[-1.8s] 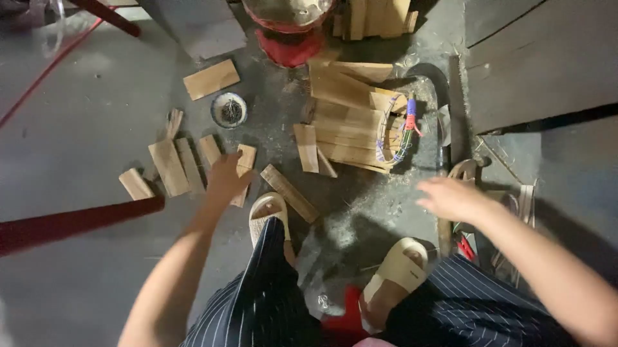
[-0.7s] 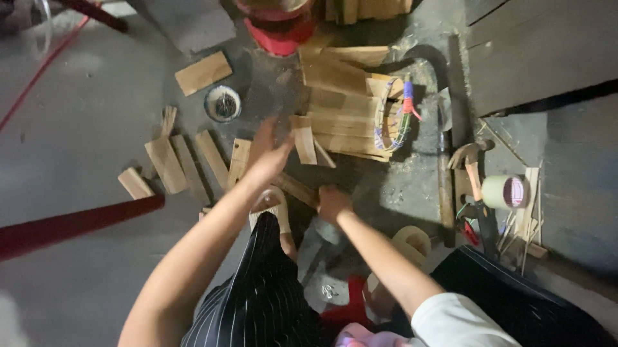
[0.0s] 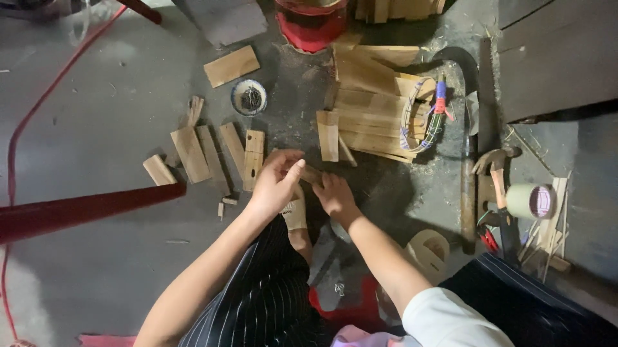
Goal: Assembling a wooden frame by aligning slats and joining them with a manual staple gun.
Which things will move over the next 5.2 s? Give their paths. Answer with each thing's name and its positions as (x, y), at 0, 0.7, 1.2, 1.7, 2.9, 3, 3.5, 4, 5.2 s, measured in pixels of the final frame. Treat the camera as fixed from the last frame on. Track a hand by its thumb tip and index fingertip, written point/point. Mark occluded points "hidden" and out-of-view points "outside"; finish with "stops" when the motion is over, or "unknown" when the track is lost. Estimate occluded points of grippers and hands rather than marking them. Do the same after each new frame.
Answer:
wooden slat frame with wrapped hoops: (375, 108) (375, 108) (375, 108) (375, 108) (381, 108) (376, 112) (378, 114) (366, 117) (361, 113)
long narrow wooden slat: (310, 173) (431, 196) (419, 190) (434, 156) stops
left hand: (302, 161)/(301, 155) (325, 278)/(321, 284) (358, 146)/(353, 151) (355, 131)/(313, 113) (362, 129)/(323, 110) (361, 123)/(319, 103) (344, 73)/(382, 45) (353, 114)/(295, 85) (320, 136)/(309, 116)
right hand: (322, 196)/(316, 185) (462, 197)/(445, 178) (430, 199)/(427, 191) (417, 174)/(420, 163) (408, 164)/(406, 160) (409, 165)/(408, 159) (408, 169)/(407, 163) (393, 182)/(394, 179) (356, 166)/(351, 174)

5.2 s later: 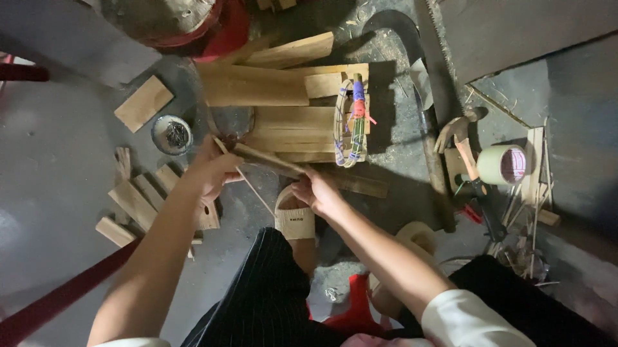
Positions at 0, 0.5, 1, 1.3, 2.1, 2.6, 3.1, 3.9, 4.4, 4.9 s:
wooden slat frame with wrapped hoops: (290, 114) (290, 112) (292, 112) (292, 112) (295, 114) (298, 110) (295, 109) (307, 107) (300, 108) (297, 106)
left hand: (240, 164)/(229, 138) (243, 155)/(229, 137) (237, 157)/(235, 136) (239, 152)/(234, 140) (231, 126)/(242, 128) (243, 161)/(241, 157) (254, 156)/(253, 155) (245, 135)/(252, 137) (235, 114)/(243, 110) (261, 152)/(231, 130)
right hand: (305, 168)/(306, 174) (299, 206)/(295, 194) (303, 206)/(293, 192) (308, 195)/(305, 181) (318, 183)/(314, 173) (328, 166)/(336, 156) (331, 159)/(340, 142) (337, 155)/(352, 126) (348, 149)/(340, 130) (342, 154)/(335, 137)

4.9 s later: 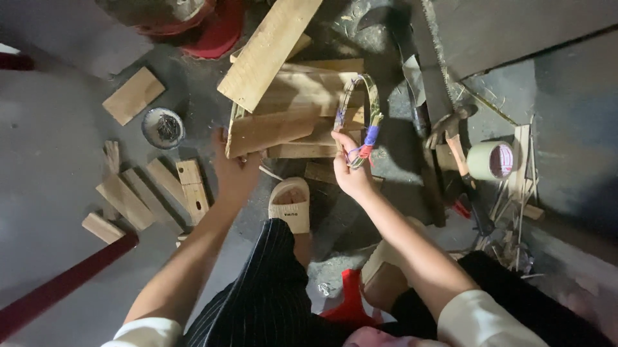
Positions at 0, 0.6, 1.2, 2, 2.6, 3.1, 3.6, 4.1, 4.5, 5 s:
wooden slat frame with wrapped hoops: (295, 104) (295, 109) (295, 110) (296, 108) (299, 110) (303, 118) (301, 115) stops
left hand: (258, 149)/(227, 127) (254, 152)/(257, 153) (241, 135)/(246, 119) (241, 138)/(232, 125) (247, 142)/(229, 125) (266, 137)/(250, 118) (257, 133)/(250, 118) (255, 134)/(243, 122) (260, 119)/(240, 106) (257, 136)/(242, 117)
right hand: (339, 153)/(332, 136) (333, 155)/(330, 134) (332, 148)/(342, 132) (332, 148)/(334, 130) (332, 143)/(337, 137) (333, 151)/(333, 140) (334, 153)/(334, 141) (337, 157)/(335, 146) (335, 155)/(331, 143) (330, 169)/(332, 143)

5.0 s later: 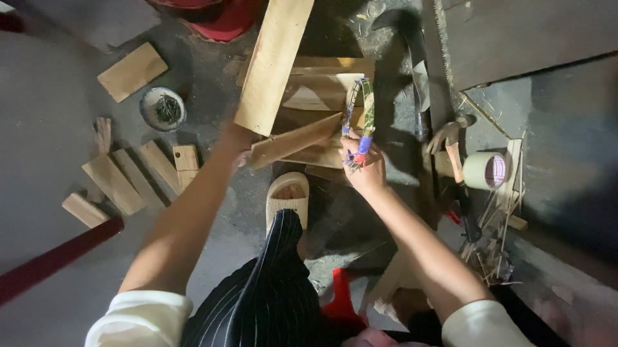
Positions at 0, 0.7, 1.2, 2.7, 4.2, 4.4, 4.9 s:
left hand: (265, 124)/(250, 104) (265, 125)/(247, 108) (247, 116)/(248, 112) (315, 185)/(326, 171) (166, 118)/(165, 119) (168, 118)/(164, 118) (170, 117)/(167, 109)
right hand: (333, 165)/(338, 139) (341, 151)/(343, 132) (342, 151)/(342, 130) (345, 146)/(343, 129) (353, 147)/(345, 129) stops

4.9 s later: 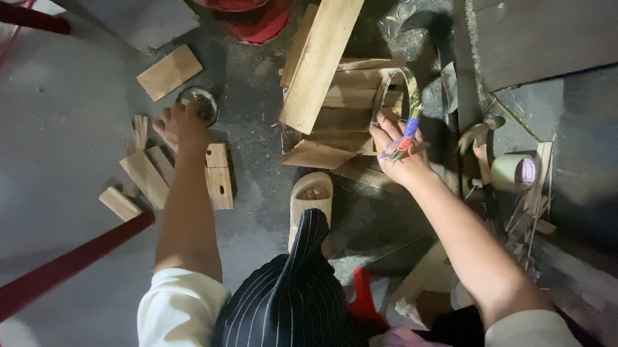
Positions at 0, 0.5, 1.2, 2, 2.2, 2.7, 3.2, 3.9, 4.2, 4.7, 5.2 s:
wooden slat frame with wrapped hoops: (343, 105) (342, 105) (342, 105) (341, 105) (339, 107) (337, 106) (341, 105) (342, 106) (341, 106) (339, 105) (330, 106)
small metal nail: hidden hidden hidden hidden hidden hidden hidden hidden hidden (265, 162) (380, 123)
left hand: (201, 117)/(198, 109) (200, 118)/(197, 107) (199, 122)/(202, 107) (184, 109)/(182, 106) (173, 107)/(172, 98) (175, 109)/(176, 104) (190, 115)/(191, 113) (191, 107)/(193, 113) (183, 113)/(180, 108) (254, 161)/(253, 156) (376, 127)/(375, 124)
right hand: (381, 151)/(371, 130) (379, 152)/(371, 128) (380, 153)/(371, 129) (378, 156)/(371, 129) (375, 158)/(370, 128) (370, 164)/(365, 132) (381, 152)/(371, 128) (380, 154)/(372, 128) (381, 154)/(372, 128) (376, 144)/(369, 128) (378, 162)/(376, 137)

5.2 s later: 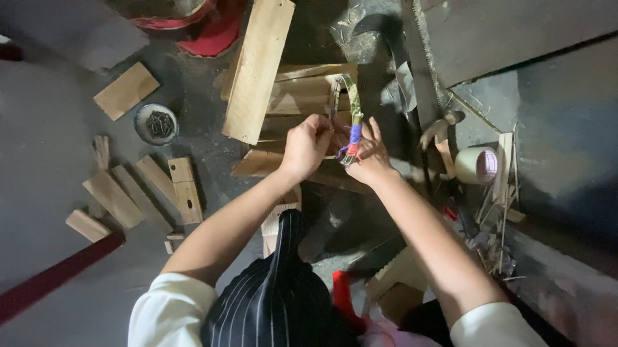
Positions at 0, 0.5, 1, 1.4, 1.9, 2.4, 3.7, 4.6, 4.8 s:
left hand: (329, 131)/(328, 128) (324, 126)/(325, 123) (330, 128)/(330, 125) (334, 126)/(335, 125) (335, 131)/(334, 126) (337, 133)/(332, 130) (335, 130)/(335, 123) (339, 119)/(333, 117) (336, 122)/(334, 119)
right hand: (345, 163)/(341, 138) (336, 153)/(330, 135) (339, 150)/(336, 140) (341, 151)/(340, 143) (340, 152)/(342, 144) (348, 152)/(344, 148) (337, 126)/(337, 127) (372, 144)/(371, 141) (378, 148)/(376, 144)

